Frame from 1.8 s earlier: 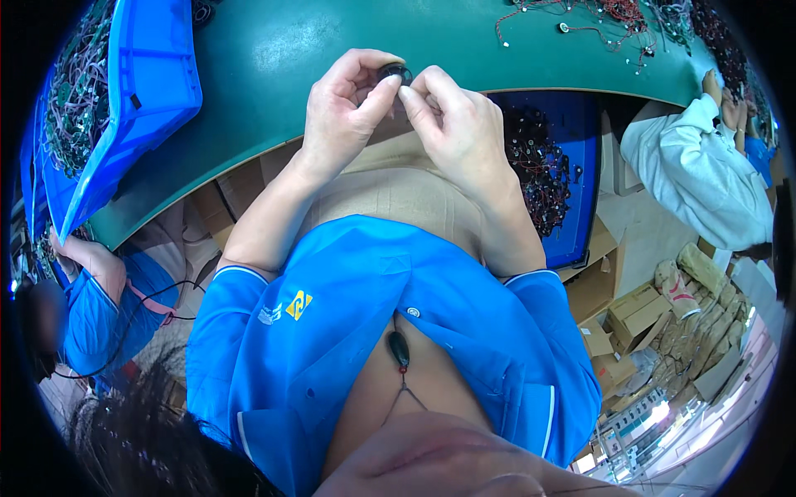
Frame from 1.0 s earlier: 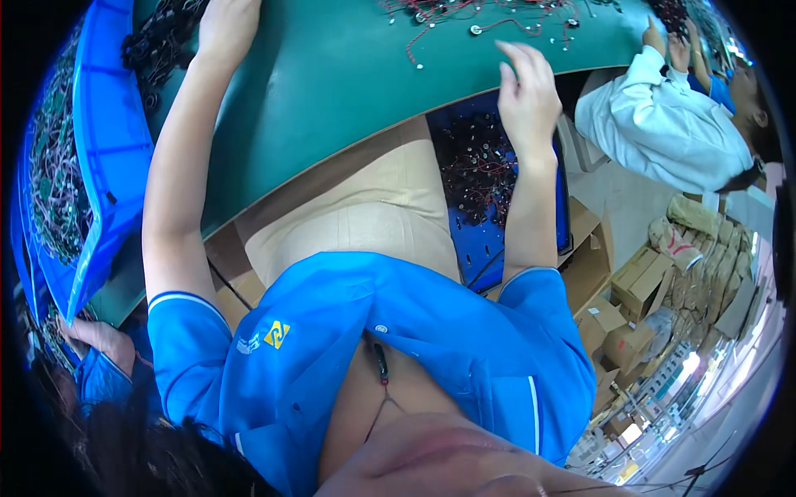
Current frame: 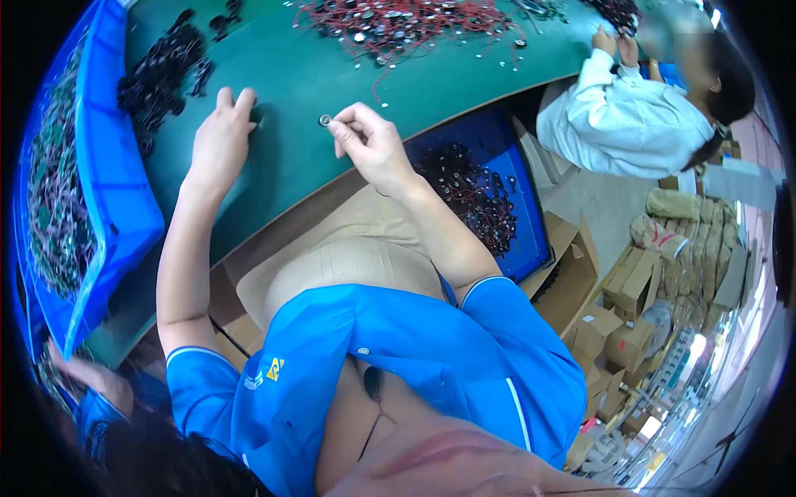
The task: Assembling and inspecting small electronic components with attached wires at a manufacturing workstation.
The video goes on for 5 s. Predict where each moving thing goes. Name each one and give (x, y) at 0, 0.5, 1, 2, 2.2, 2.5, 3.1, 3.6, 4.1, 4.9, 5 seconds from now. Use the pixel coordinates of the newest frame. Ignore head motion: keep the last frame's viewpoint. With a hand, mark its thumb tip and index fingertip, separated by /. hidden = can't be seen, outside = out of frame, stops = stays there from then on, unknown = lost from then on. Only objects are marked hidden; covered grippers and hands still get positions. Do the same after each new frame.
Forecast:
black plastic ring housing: (255, 118) (276, 133) (285, 143) (295, 147) (289, 144) (292, 144) (294, 153) stops
small round buzzer with red wires: (325, 121) (283, 144) (290, 148) (300, 150) (296, 162) (295, 152) (301, 154) stops
left hand: (244, 126)/(247, 106) (277, 140)/(281, 119) (278, 151)/(283, 129) (289, 156)/(293, 135) (282, 152)/(288, 132) (285, 152)/(288, 131) (299, 167)/(294, 141) (301, 168)/(297, 144) (290, 164)/(294, 141) (298, 173)/(294, 146) (296, 170)/(293, 144)
right hand: (333, 129)/(334, 134) (295, 153)/(297, 154) (302, 155)/(303, 154) (313, 159)/(317, 160) (312, 165)/(315, 168) (309, 163)/(308, 165) (315, 162)/(315, 167) (318, 164)/(326, 170) (313, 163)/(318, 166) stops

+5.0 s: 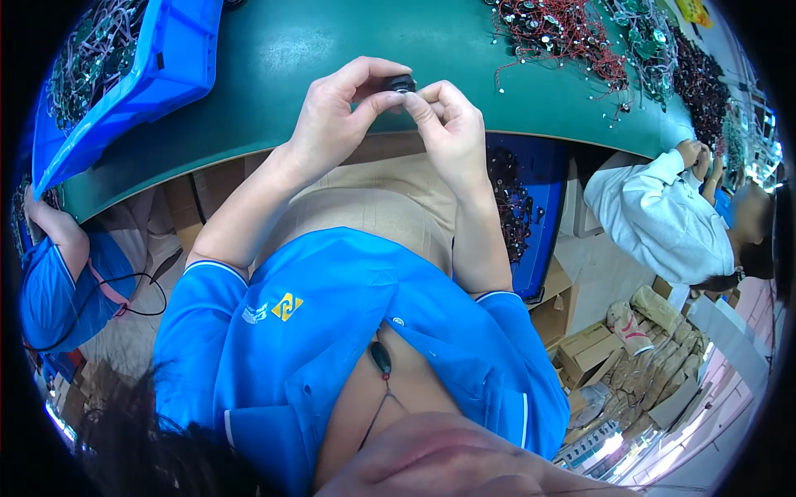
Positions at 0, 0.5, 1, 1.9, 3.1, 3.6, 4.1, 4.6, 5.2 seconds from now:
black plastic ring housing: (399, 84) (386, 73) (477, 147) hidden hidden hidden hidden hidden hidden
small round buzzer with red wires: (404, 89) (391, 75) (477, 147) hidden hidden hidden hidden hidden hidden
black plastic ring housing: hidden hidden hidden outside (372, 40) (381, 50) (384, 64) (399, 68) (401, 65)
small round buzzer with red wires: hidden hidden hidden hidden outside (386, 65) (391, 62) (400, 65) (406, 65)
left hand: (393, 99)/(405, 73) (391, 82)/(398, 60) outside outside (374, 45)/(380, 24) (372, 58)/(386, 34) (376, 67)/(394, 51) (396, 81)/(408, 67) (391, 70)/(402, 58)
right hand: (408, 102)/(411, 112) (403, 100)/(413, 107) (493, 165)/(499, 163) (625, 111)/(627, 104) (423, 4)/outside (403, 79)/(401, 74) (401, 79)/(398, 77) (401, 77)/(401, 67) (413, 83)/(410, 75)

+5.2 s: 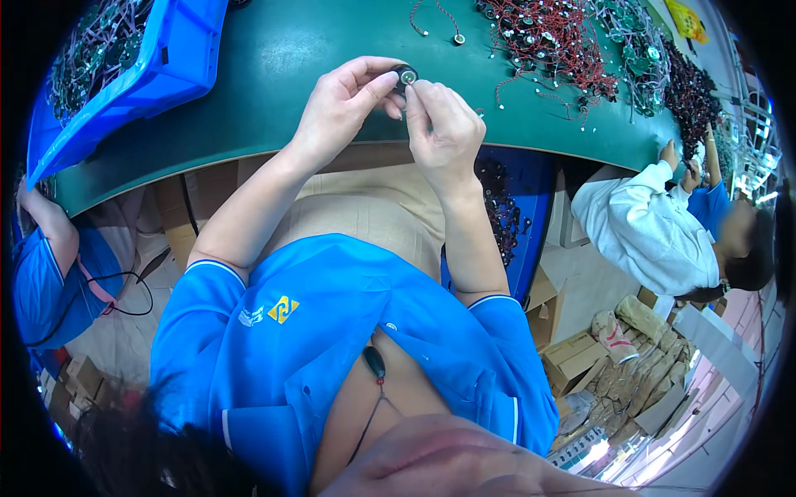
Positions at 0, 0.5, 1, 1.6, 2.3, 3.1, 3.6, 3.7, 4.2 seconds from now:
small round buzzer with red wires: (408, 77) (400, 86) (393, 83) hidden hidden hidden hidden hidden hidden
black plastic ring housing: hidden hidden hidden hidden (311, 19) (385, 46) (376, 40) (366, 37) (352, 19)
small round buzzer with red wires: (459, 40) (459, 40) (459, 40) (459, 40) (466, 46) (391, 30) (375, 24) (364, 23) outside
left hand: (394, 82)/(404, 70) (396, 98)/(402, 77) (391, 93)/(394, 74) (327, 8)/outside (308, 27)/(294, 16) (381, 43)/(374, 51) (369, 36)/(377, 36) (359, 38)/(368, 32) (336, 19)/(351, 6)
right hand: (414, 95)/(411, 88) (410, 106)/(407, 98) (404, 102)/(409, 103) (515, 184)/(522, 168) (471, 56)/(474, 53) (403, 38)/(399, 42) (395, 34)/(398, 41) (387, 32)/(389, 38) (374, 17)/(374, 15)

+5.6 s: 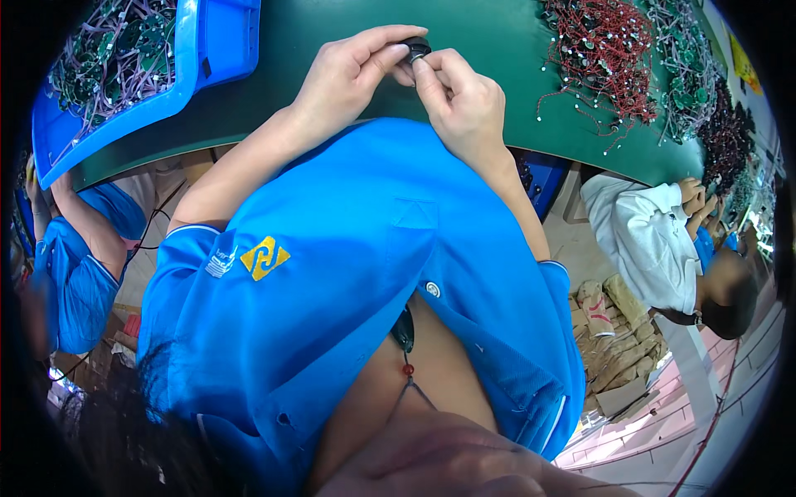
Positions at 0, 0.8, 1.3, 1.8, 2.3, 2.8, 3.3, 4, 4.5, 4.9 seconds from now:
black plastic ring housing: (415, 50) (417, 61) (410, 72) (467, 123) hidden hidden hidden hidden hidden hidden
small round buzzer with red wires: (418, 56) (419, 66) (414, 76) (467, 124) hidden hidden hidden hidden hidden hidden
black plastic ring housing: hidden hidden hidden hidden hidden outside outside (512, 54) (533, 46) (530, 41)
heap of assembled black wired parts: (493, 189) (493, 189) (493, 189) (493, 189) (493, 189) (493, 189) (493, 189) (505, 186) (494, 183) (481, 173)
left hand: (406, 62)/(421, 35) (414, 74)/(427, 49) (409, 75)/(418, 64) (406, 57)/(418, 51) outside outside outside (501, 64)/(529, 53) (527, 53)/(548, 43) (524, 47)/(546, 38)
right hand: (421, 69)/(425, 69) (419, 85)/(429, 90) (431, 100)/(437, 106) (489, 146)/(494, 151) (513, 132)/(520, 120) (535, 92)/(539, 83) (542, 6)/(577, 5) (503, 177)/(506, 187) (481, 147)/(477, 168) (482, 188)/(474, 193)

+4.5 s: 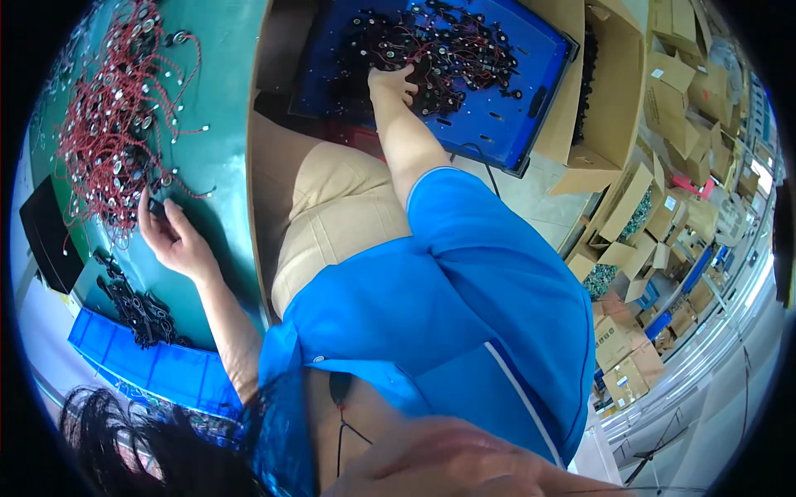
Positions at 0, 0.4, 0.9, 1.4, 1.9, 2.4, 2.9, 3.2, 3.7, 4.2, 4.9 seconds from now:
right hand: (373, 70)/(408, 71) (446, 59)/(455, 66) (504, 57)/(514, 53) (476, 67)/(476, 46) (489, 49)/(502, 31) (434, 46)/(446, 18) (376, 37)/(399, 21) (376, 50)/(374, 26) (486, 55)/(495, 45) (488, 116)/(500, 106) (422, 76)/(415, 56)

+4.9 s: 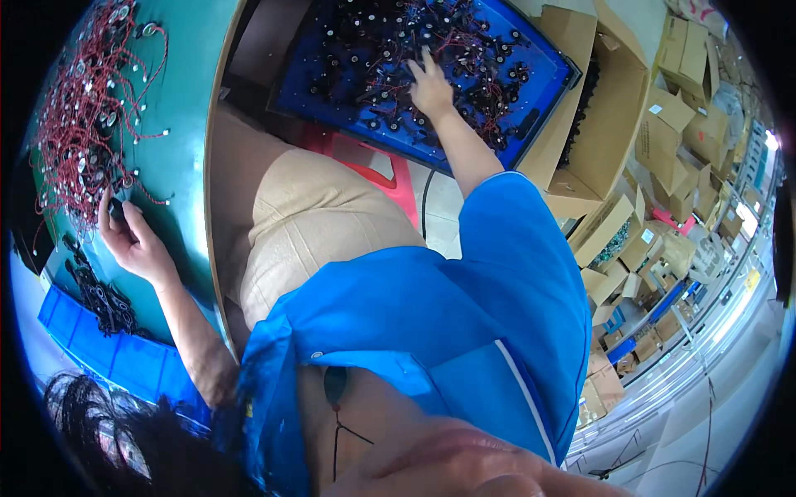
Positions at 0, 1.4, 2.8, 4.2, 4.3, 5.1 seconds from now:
black plastic ring housing: (117, 211) (184, 293) (162, 273) (170, 289) stops
heap of assembled black wired parts: (423, 68) (352, 102) stops
left hand: (125, 206)/(109, 192) (178, 305)/(167, 274) (162, 280)/(157, 267) (173, 291)/(162, 282) stops
right hand: (412, 82)/(409, 60) (201, 295)/(189, 287) (69, 143)/(67, 130) (179, 279)/(176, 276) (179, 279)/(175, 277) (176, 289)/(176, 286)

